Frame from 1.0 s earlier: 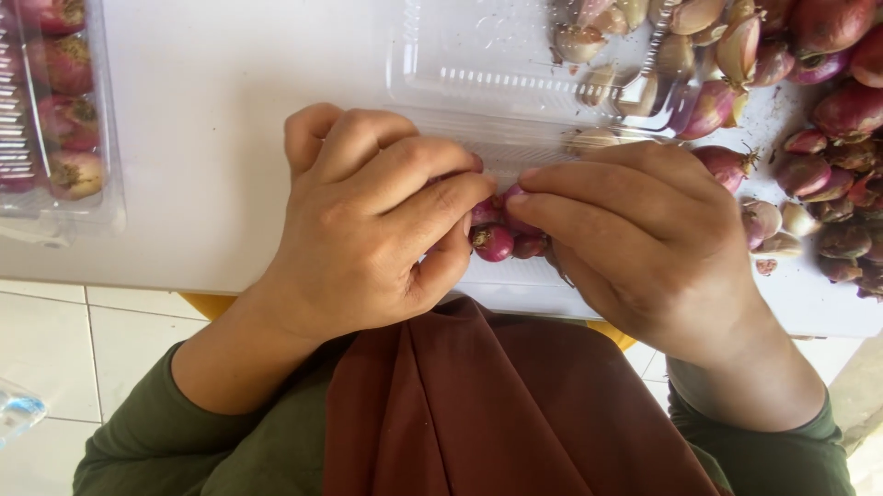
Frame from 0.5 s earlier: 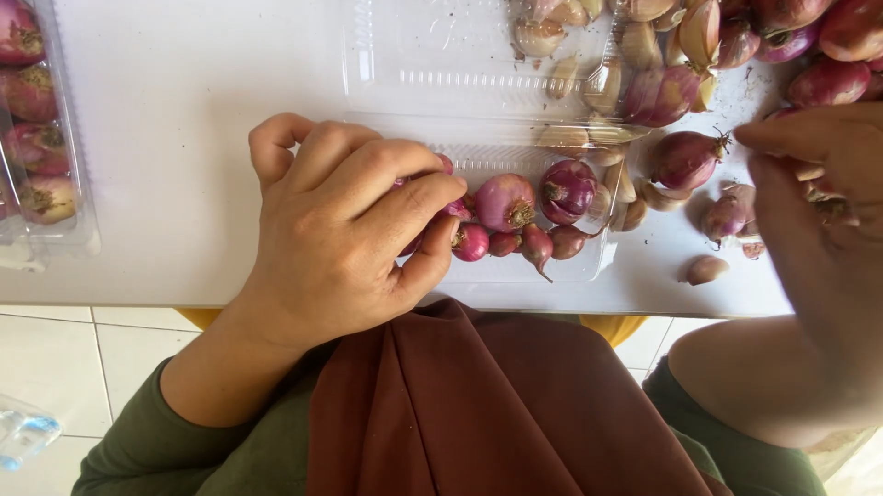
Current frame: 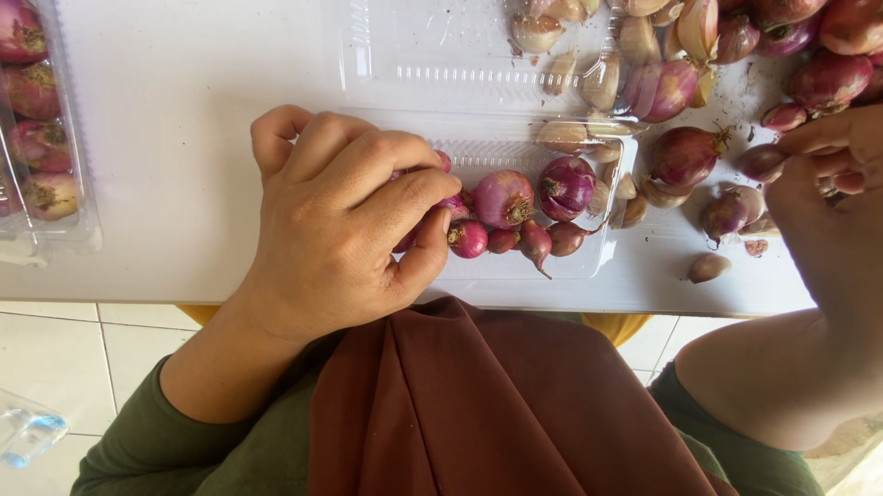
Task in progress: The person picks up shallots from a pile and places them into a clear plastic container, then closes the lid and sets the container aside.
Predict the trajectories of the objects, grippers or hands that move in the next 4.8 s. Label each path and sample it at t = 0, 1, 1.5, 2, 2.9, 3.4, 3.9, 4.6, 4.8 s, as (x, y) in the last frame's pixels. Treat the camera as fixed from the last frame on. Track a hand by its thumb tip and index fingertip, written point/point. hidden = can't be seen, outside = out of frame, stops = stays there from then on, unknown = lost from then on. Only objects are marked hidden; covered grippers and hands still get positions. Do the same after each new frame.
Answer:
clear plastic clamshell container: (477, 135) (477, 135) (477, 135) (477, 135) (477, 135) (477, 135) (477, 135) (477, 135) (489, 85)
reddish-brown oval shallot: (762, 164) (460, 161) (467, 163) hidden hidden hidden hidden (461, 132) (461, 132)
tiny red shallot: hidden hidden hidden hidden (641, 184) (587, 182) (534, 181) stops
left hand: (435, 184)/(444, 195) (422, 186)/(438, 184) (444, 206)/(458, 194) (568, 249)/(603, 204) (569, 225)/(574, 205) (533, 218)/(536, 204) (488, 172)/(475, 151) (380, 110)/(372, 43) (377, 114)/(374, 69)
right hand: (788, 167)/(784, 134) (500, 170)/(466, 159) (482, 180)/(485, 167) (713, 132)/(726, 132) (713, 189)/(724, 186) (579, 218)/(552, 224) (631, 188)/(607, 181) (557, 191)/(616, 122) (544, 170)/(609, 120)

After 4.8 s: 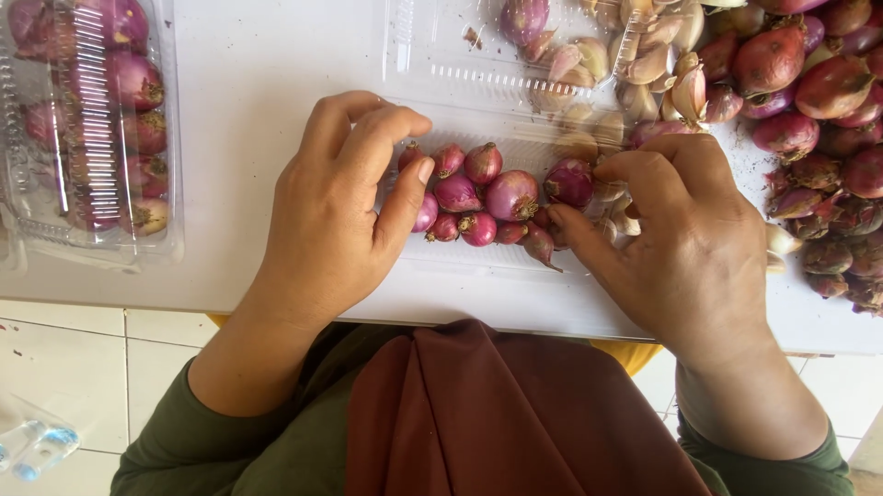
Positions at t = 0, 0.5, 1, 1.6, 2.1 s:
clear plastic clamshell container: (506, 138) (499, 138) (492, 146) (482, 144) (457, 160)
left hand: (416, 160)/(416, 125) (380, 151)/(366, 64) (388, 149)/(293, 35) (373, 151)/(344, 65) (339, 205)/(269, 81)
right hand: (551, 207)/(606, 168) (625, 170)/(661, 124) (609, 179)/(663, 117) (588, 201)/(719, 68) (564, 224)/(621, 81)

